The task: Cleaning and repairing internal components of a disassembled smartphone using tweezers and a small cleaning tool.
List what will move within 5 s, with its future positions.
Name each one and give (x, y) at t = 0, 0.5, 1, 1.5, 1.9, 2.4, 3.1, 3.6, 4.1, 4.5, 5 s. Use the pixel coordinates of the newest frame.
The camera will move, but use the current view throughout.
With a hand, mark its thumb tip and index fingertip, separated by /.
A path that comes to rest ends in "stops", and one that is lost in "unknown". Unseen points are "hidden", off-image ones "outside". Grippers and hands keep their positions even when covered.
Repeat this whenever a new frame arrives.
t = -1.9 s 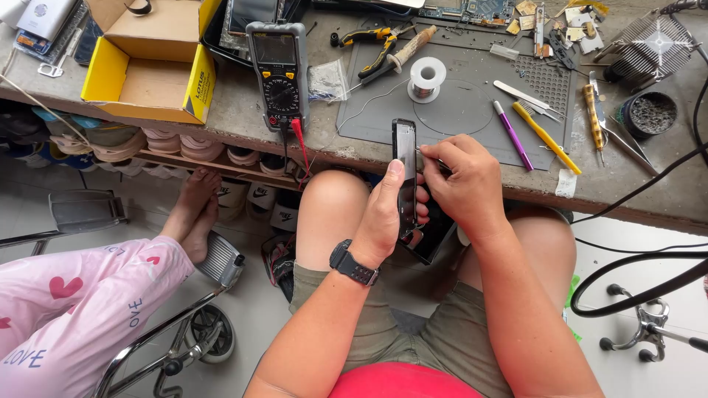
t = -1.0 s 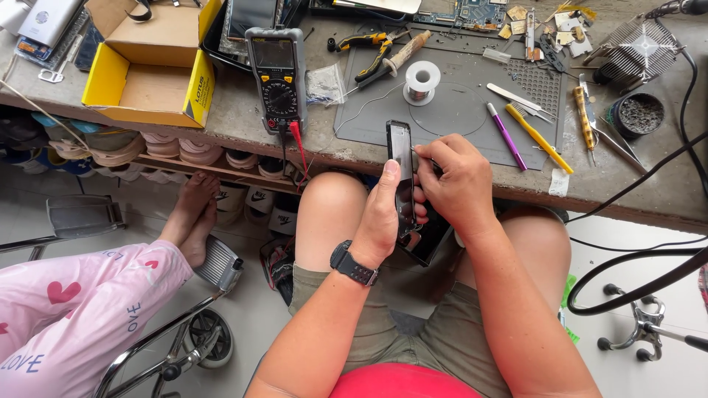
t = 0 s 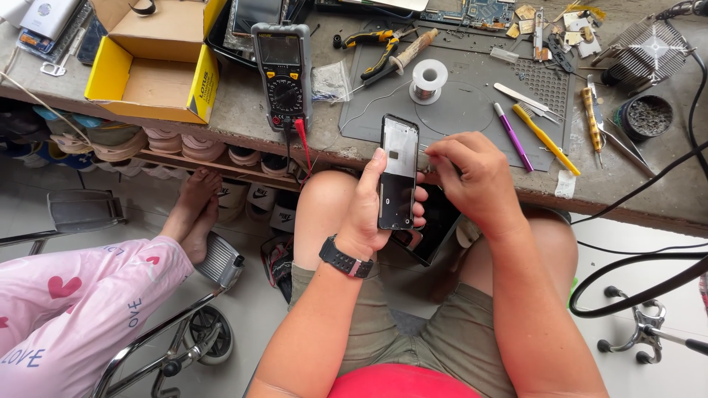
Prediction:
left hand: (379, 151)/(422, 178) (380, 151)/(421, 178) (381, 152)/(421, 178) (384, 153)/(421, 177) (385, 154)/(421, 177) (388, 156)/(420, 178) stops

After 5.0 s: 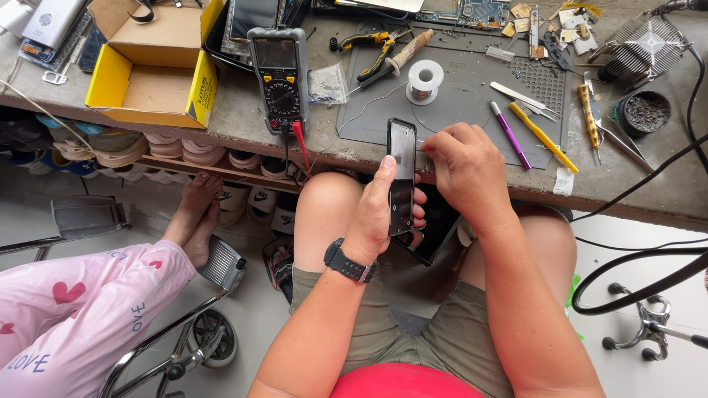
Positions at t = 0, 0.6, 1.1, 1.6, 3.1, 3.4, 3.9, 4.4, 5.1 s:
metal tweezers: hidden hidden (465, 133) (472, 127) (450, 130) (445, 132) (446, 131) (445, 135) (451, 132)
left hand: (389, 160)/(419, 180) (390, 160)/(419, 180) (379, 155)/(420, 179) stops
right hand: (433, 146)/(429, 152) (432, 147)/(430, 152) (454, 131)/(451, 126) (465, 137)/(472, 110) (429, 141)/(438, 129) (427, 142)/(434, 134) (427, 142)/(432, 135) (420, 146)/(424, 141) (430, 139)/(437, 134)

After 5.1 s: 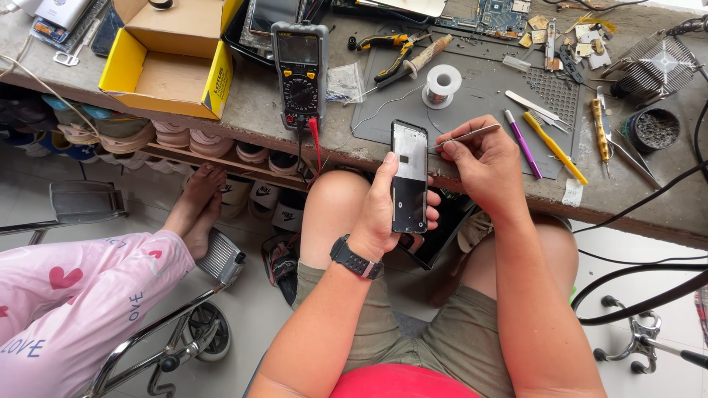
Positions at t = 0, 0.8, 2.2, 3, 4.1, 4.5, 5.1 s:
metal tweezers: (467, 136) (464, 138) (481, 134) (513, 122) (521, 115) (517, 112) (531, 126)
right hand: (446, 142)/(453, 137) (442, 145)/(448, 139) (458, 139)/(468, 131) (500, 123)/(499, 121) (490, 126)/(498, 108) (493, 127)/(495, 118) (500, 121)/(505, 115)

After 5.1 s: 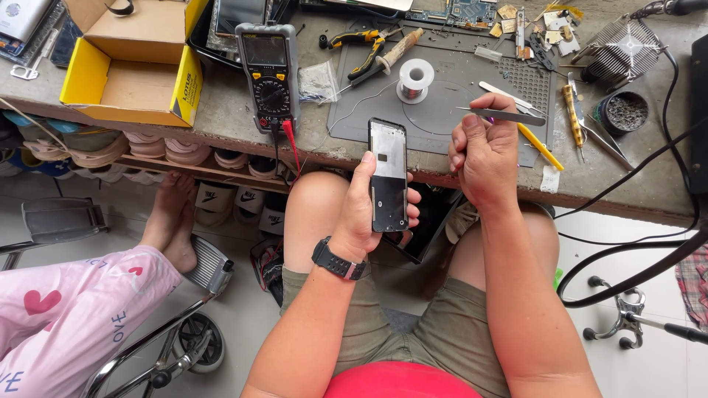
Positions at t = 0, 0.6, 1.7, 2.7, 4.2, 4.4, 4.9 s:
metal tweezers: (502, 115) (489, 114) (439, 147) stops
right hand: (473, 111)/(477, 105) (462, 120)/(464, 115) (409, 157)/(417, 150) stops

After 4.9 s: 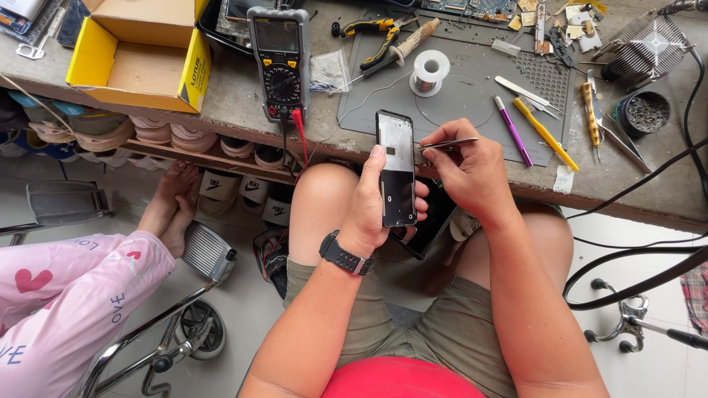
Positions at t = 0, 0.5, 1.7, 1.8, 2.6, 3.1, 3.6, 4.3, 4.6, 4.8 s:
metal tweezers: (447, 144) (448, 143) (449, 143) (448, 144) (449, 143) (456, 139) (490, 125) (512, 118) (509, 124) (510, 126)
right hand: (422, 153)/(428, 148) (423, 151)/(430, 146) (423, 153)/(430, 148) (422, 153)/(429, 148) (422, 151)/(430, 149) (429, 148)/(437, 143) (469, 124)/(481, 120) (490, 114)/(478, 110) (492, 116)/(479, 105) (494, 118)/(483, 107)

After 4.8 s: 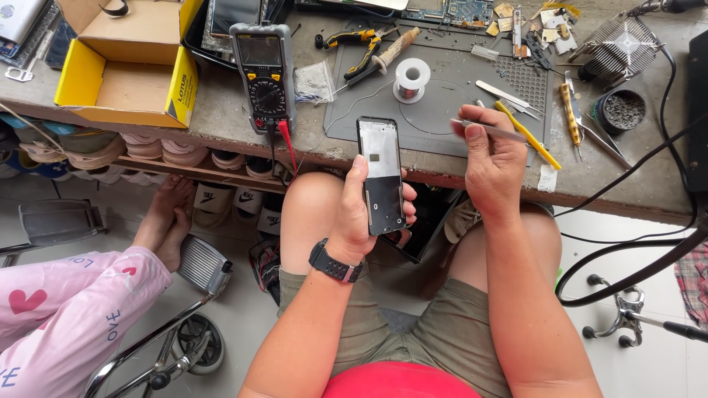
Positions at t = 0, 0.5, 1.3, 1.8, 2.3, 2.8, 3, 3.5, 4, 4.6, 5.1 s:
disassembled smartphone frame: (382, 176) (375, 175) (340, 168) (357, 173) (375, 177) (388, 178) (386, 177) (354, 170) (350, 169) (365, 173) (368, 172)
yellow cleaning tool: (529, 135) (519, 124) (477, 135) (481, 135) (469, 158) (455, 171) (441, 162) (475, 143) (424, 141) (492, 141) (492, 156)
left hand: (358, 157)/(406, 173) (350, 156)/(404, 170) (307, 156)/(366, 158) (328, 155)/(384, 164) (352, 154)/(402, 174) (365, 154)/(413, 175) (363, 155)/(410, 174) (323, 154)/(381, 161) (319, 154)/(378, 159) (336, 155)/(393, 165) (340, 155)/(395, 166)
right hand: (473, 123)/(463, 112) (534, 147)/(543, 138) (485, 170)/(489, 162) (493, 173)/(486, 163) (497, 192)/(487, 182) (483, 204)/(473, 191) (469, 191)/(464, 176) (496, 175)/(492, 165) (450, 172)/(443, 164) (510, 173)/(504, 168) (515, 191)/(507, 184)

